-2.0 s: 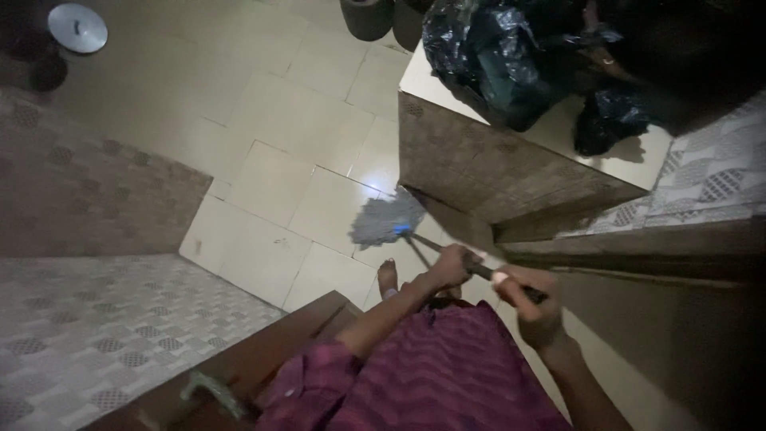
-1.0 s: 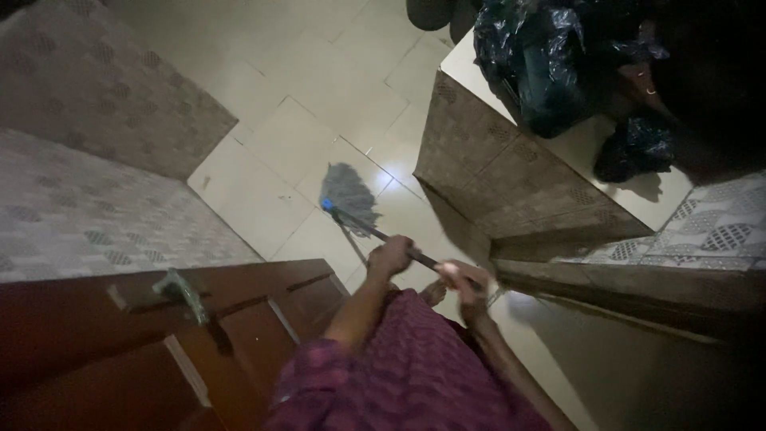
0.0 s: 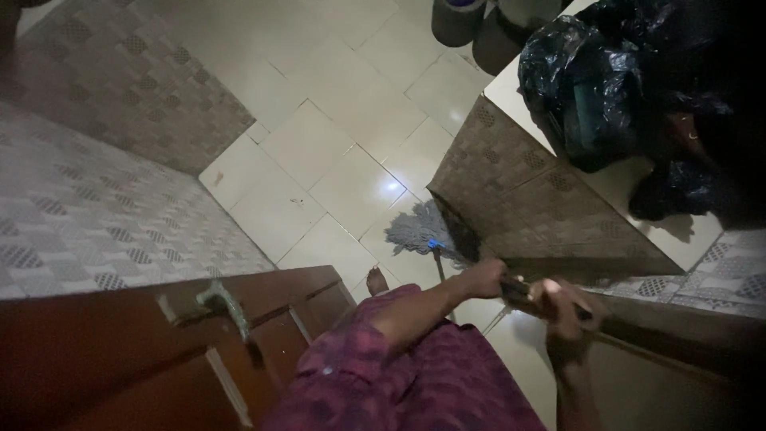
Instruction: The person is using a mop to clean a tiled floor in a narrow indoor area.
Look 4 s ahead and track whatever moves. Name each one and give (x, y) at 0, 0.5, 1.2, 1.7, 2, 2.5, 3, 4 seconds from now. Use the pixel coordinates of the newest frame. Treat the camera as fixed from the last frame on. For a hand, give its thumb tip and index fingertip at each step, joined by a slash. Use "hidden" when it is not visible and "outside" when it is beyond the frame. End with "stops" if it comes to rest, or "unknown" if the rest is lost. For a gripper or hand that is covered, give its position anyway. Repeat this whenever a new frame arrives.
grey string mop with black handle: (434, 245) (374, 198) (251, 172) (295, 177) (346, 133) (402, 100) (353, 139) (334, 179)
left hand: (516, 292)/(506, 284) (449, 273)/(440, 268) (336, 193)/(335, 196) (368, 176)/(368, 188) (407, 155)/(408, 164) (424, 140)/(431, 148) (431, 187)/(426, 185) (412, 202)/(406, 201)
right hand: (546, 286)/(534, 295) (495, 274)/(490, 297) (320, 168)/(321, 181) (349, 189)/(353, 185) (396, 175)/(390, 162) (391, 161)/(397, 161) (442, 155)/(453, 166) (409, 189)/(414, 189)

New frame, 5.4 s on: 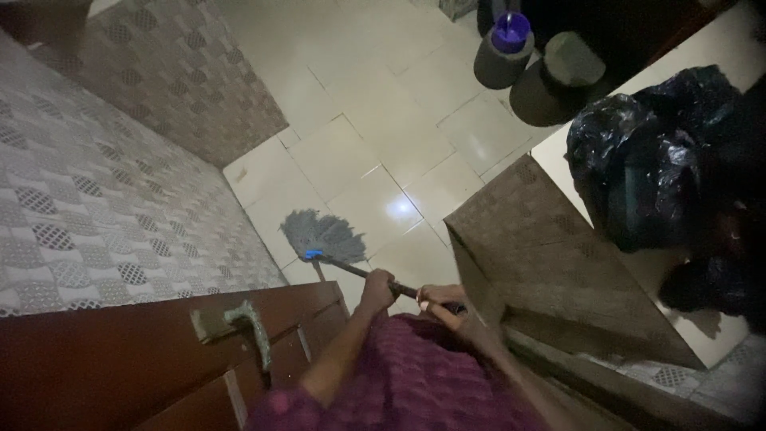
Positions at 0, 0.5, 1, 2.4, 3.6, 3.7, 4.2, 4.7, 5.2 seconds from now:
grey string mop with black handle: (323, 256) (403, 248) (433, 252) (381, 212) (360, 170) (348, 175) (343, 215) (426, 203) (366, 232)
left hand: (399, 288)/(391, 284) (463, 280)/(462, 277) (492, 295)/(490, 286) (425, 235)/(414, 241) (406, 213)/(397, 218) (396, 215)/(388, 219) (400, 230)/(390, 244) (475, 240)/(466, 237) (445, 262)/(435, 263)
right hand: (425, 301)/(429, 303) (478, 291)/(481, 289) (605, 329)/(573, 317) (432, 245)/(431, 250) (411, 233)/(423, 235) (406, 235)/(414, 239) (428, 252)/(420, 250) (469, 238)/(477, 254) (498, 239)/(497, 262)

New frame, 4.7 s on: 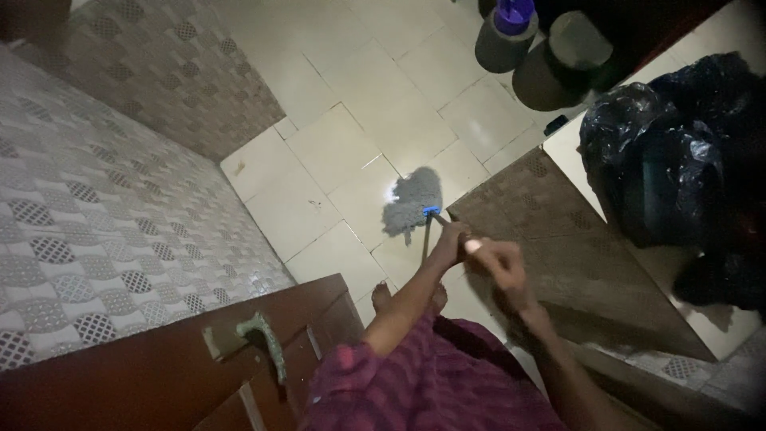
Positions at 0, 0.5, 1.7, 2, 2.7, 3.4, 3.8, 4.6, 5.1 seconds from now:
grey string mop with black handle: (430, 212) (369, 244) (412, 232) (425, 231) (350, 239) (351, 246) (447, 245) (449, 230) (403, 220)
left hand: (479, 245)/(471, 242) (449, 267)/(439, 269) (475, 260)/(468, 256) (494, 272)/(492, 259) (446, 299)/(430, 303) (411, 270)/(404, 279) (497, 278)/(487, 280) (489, 312)/(481, 304) (449, 261)/(441, 258)
right hand: (479, 255)/(487, 271) (511, 259)/(509, 282) (508, 269)/(510, 288) (553, 283)/(543, 285) (530, 315)/(517, 333) (455, 293)/(463, 312) (544, 307)/(547, 330) (574, 365)/(560, 377) (493, 303)/(500, 311)

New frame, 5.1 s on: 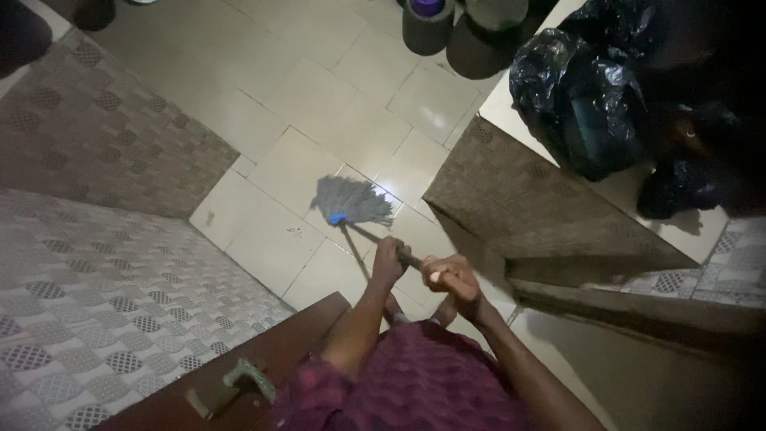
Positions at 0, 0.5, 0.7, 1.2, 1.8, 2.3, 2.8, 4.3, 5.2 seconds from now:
grey string mop with black handle: (345, 221) (400, 243) (445, 254) (534, 306) (466, 286) (410, 293) (373, 275) (250, 205) (342, 118)
left hand: (409, 247)/(400, 246) (460, 262)/(452, 267) (506, 284)/(500, 281) (593, 337)/(578, 335) (534, 324)/(516, 323) (467, 285)/(459, 285) (418, 250)/(419, 259) (349, 199)/(346, 201) (401, 153)/(391, 154)
right hand: (438, 277)/(449, 283) (501, 295)/(508, 309) (555, 305)/(564, 324) (709, 367)/(704, 392) (661, 406)/(639, 397) (555, 321)/(559, 336) (450, 256)/(472, 268) (350, 137)/(365, 150) (374, 134)/(384, 130)

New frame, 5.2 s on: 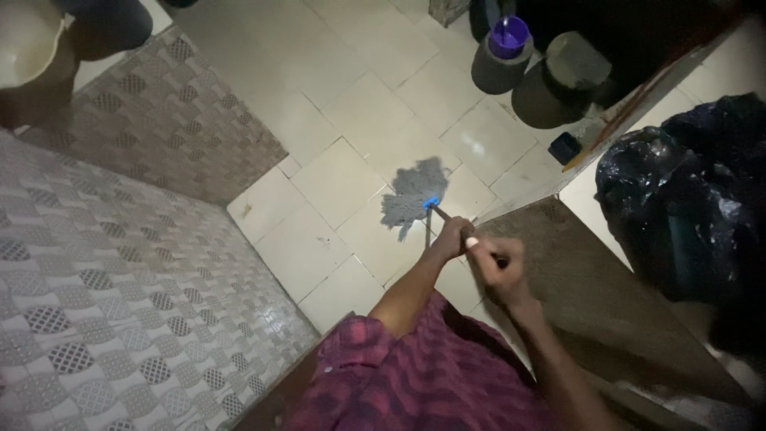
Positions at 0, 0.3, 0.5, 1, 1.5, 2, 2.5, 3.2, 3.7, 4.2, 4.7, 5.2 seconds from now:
grey string mop with black handle: (431, 204) (421, 231) (393, 257) (390, 269) (469, 244) (413, 275) (350, 300) (401, 260) (425, 249) (354, 280) (378, 266) (457, 216)
left hand: (477, 239)/(466, 237) (485, 254)/(486, 251) (479, 268)/(479, 261) (486, 291)/(453, 263) (520, 275)/(521, 253) (535, 312)/(523, 281) (426, 309)/(420, 298) (480, 291)/(449, 257) (509, 280)/(502, 244) (442, 293)/(433, 270) (469, 281)/(424, 259) (510, 264)/(502, 242)
right hand: (478, 251)/(491, 249) (548, 245)/(541, 264) (559, 249)/(557, 278) (531, 288)/(529, 283) (587, 279)/(590, 305) (645, 300)/(636, 329) (483, 306)/(492, 325) (494, 307)/(494, 306) (602, 274)/(596, 304) (524, 274)/(524, 299) (485, 295)/(481, 289) (544, 269)/(531, 277)

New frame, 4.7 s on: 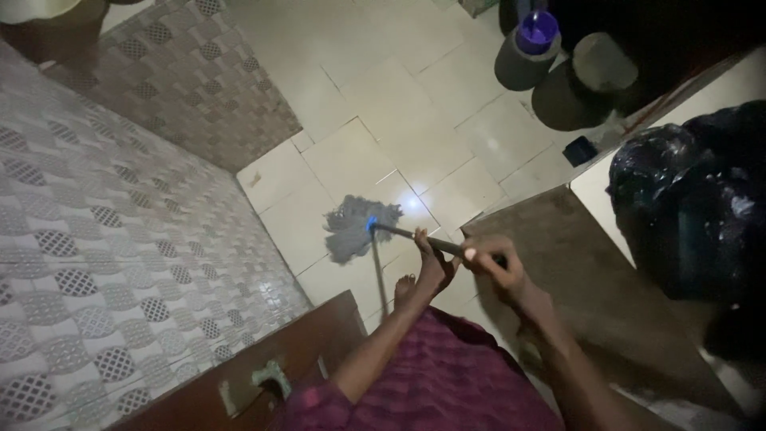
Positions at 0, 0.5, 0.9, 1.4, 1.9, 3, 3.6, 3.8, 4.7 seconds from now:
grey string mop with black handle: (375, 225) (458, 186) (444, 198) (359, 222) (355, 249) (482, 195) (394, 234) (364, 236) (464, 249)
left hand: (462, 256)/(421, 229) (505, 241)/(500, 219) (516, 255)/(521, 235) (466, 258)/(454, 244) (431, 255)/(418, 246) (525, 220)/(524, 223) (489, 280)/(484, 266) (461, 283)/(453, 279) (549, 283)/(523, 287)
right hand: (475, 257)/(472, 249) (536, 239)/(523, 246) (599, 252)/(587, 277) (546, 246)/(542, 270) (514, 224)/(484, 252) (552, 204)/(551, 232) (603, 273)/(583, 297) (561, 282)/(548, 302) (593, 329)/(591, 330)

